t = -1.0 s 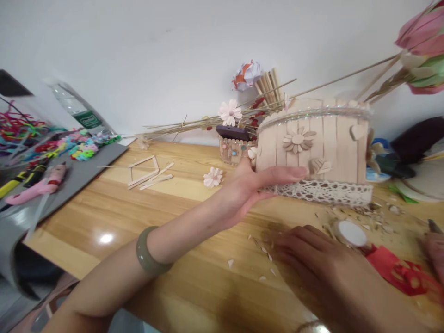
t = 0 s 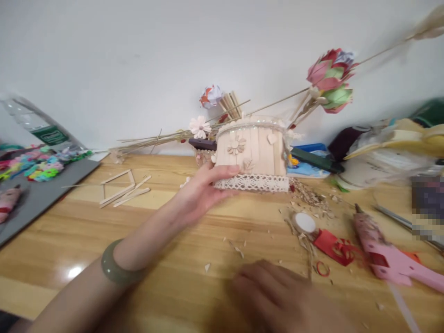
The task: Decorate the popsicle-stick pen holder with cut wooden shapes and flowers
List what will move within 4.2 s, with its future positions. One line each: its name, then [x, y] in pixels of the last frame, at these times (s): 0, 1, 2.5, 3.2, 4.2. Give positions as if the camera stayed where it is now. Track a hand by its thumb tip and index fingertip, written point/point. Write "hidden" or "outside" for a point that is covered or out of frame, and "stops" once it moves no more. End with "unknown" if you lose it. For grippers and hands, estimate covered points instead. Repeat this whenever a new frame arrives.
popsicle-stick pen holder with lace trim: [251, 157] [247, 163] [256, 186] [253, 182] [250, 178]
left hand: [237, 168]/[241, 158] [235, 169]/[236, 152] [253, 193]/[241, 169] [249, 191]/[242, 169] [245, 186]/[245, 172]
right hand: [243, 300]/[233, 288] [337, 231]/[314, 238] unknown

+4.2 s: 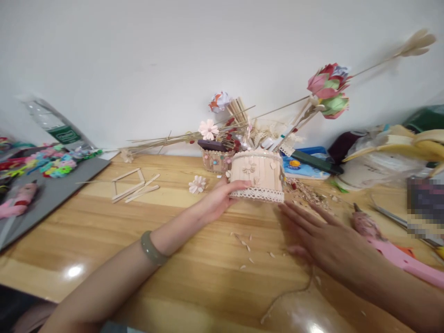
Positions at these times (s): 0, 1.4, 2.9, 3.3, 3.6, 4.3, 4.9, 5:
popsicle-stick pen holder with lace trim: [257, 177] [255, 176] [255, 177] [255, 177] [255, 177] [258, 178] [265, 187] [263, 187]
left hand: [252, 184]/[252, 171] [251, 184]/[252, 177] [252, 186]/[249, 177] [252, 185]/[252, 178] [252, 185]/[253, 174] [257, 188]/[252, 169] [270, 210]/[242, 166] [268, 210]/[241, 167]
right hand: [283, 253]/[268, 221] [257, 232]/[256, 244] [290, 248]/[274, 257] [259, 243]/[257, 253] [287, 225]/[276, 231] [279, 235]/[277, 247] [281, 251]/[277, 253] [283, 255]/[278, 254]

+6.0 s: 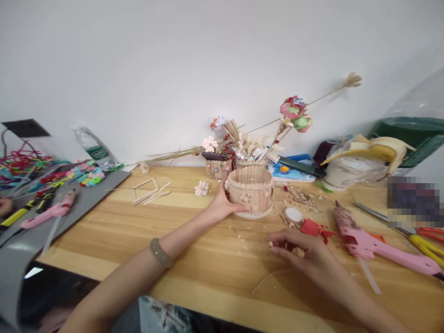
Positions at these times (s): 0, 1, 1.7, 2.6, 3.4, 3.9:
popsicle-stick pen holder with lace trim: [250, 191] [262, 195] [263, 195] [276, 184] [263, 167] [276, 167]
left hand: [251, 209]/[232, 176] [264, 205]/[242, 177] [266, 204]/[246, 180] [265, 197]/[237, 167] [269, 182]/[241, 159] [270, 192]/[250, 164]
right hand: [271, 245]/[266, 244] [269, 204]/[293, 176] [270, 203]/[292, 176] [295, 190]/[310, 167] [275, 191]/[287, 168] [301, 177]/[278, 165]

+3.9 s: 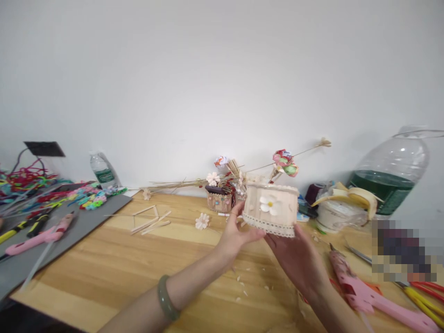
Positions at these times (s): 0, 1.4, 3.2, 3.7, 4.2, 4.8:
popsicle-stick pen holder with lace trim: [271, 208] [265, 215] [250, 207] [241, 215] [246, 226] [258, 236]
left hand: [267, 232]/[248, 202] [266, 185]/[263, 206] [247, 238]/[254, 221] [235, 229]/[242, 229] [233, 232]/[243, 239] [229, 231]/[246, 233]
right hand: [292, 220]/[273, 205] [277, 213]/[267, 206] unknown

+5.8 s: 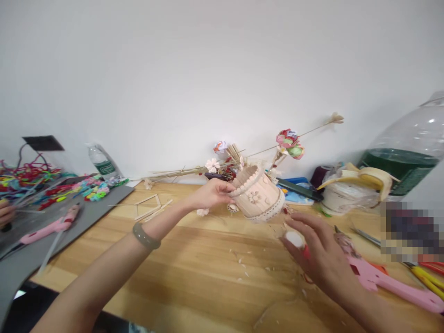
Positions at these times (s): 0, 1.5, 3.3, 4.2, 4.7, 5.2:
popsicle-stick pen holder with lace trim: [257, 194] [254, 209] [260, 210] [263, 226] [258, 230] [276, 220]
left hand: [237, 204]/[242, 204] [231, 208]/[245, 217] [245, 209]/[248, 207] [251, 222]/[256, 216] [270, 217]/[272, 215] [240, 248]/[249, 173]
right hand: [286, 235]/[284, 221] [264, 224]/[263, 224] [380, 214]/[394, 234] [269, 245]/[277, 200] [268, 243]/[266, 203] [283, 247]/[305, 198]

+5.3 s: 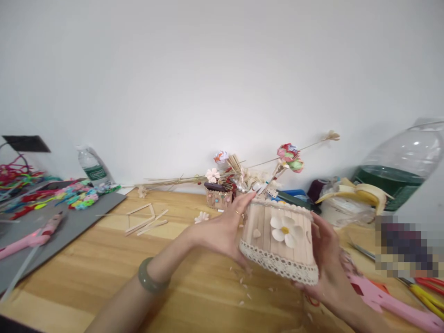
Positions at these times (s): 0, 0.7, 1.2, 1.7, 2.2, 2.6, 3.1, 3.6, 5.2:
popsicle-stick pen holder with lace trim: [280, 239] [271, 226] [269, 224] [272, 231] [274, 228] [265, 218] [259, 205] [268, 207] [258, 216]
left hand: [246, 275]/[255, 190] [258, 248]/[258, 194] [253, 243]/[262, 192] [261, 246]/[271, 201] [236, 232]/[235, 178] [256, 234]/[258, 210] [265, 225]/[240, 197] [262, 226]/[248, 201] [215, 217]/[219, 217]
right hand: [294, 273]/[308, 214] [291, 272]/[298, 232] [293, 260]/[322, 219] [271, 248]/[285, 208] [286, 256]/[319, 214] [278, 241]/[306, 201] [264, 220]/[270, 199] [283, 219]/[276, 195] [283, 213]/[277, 218]

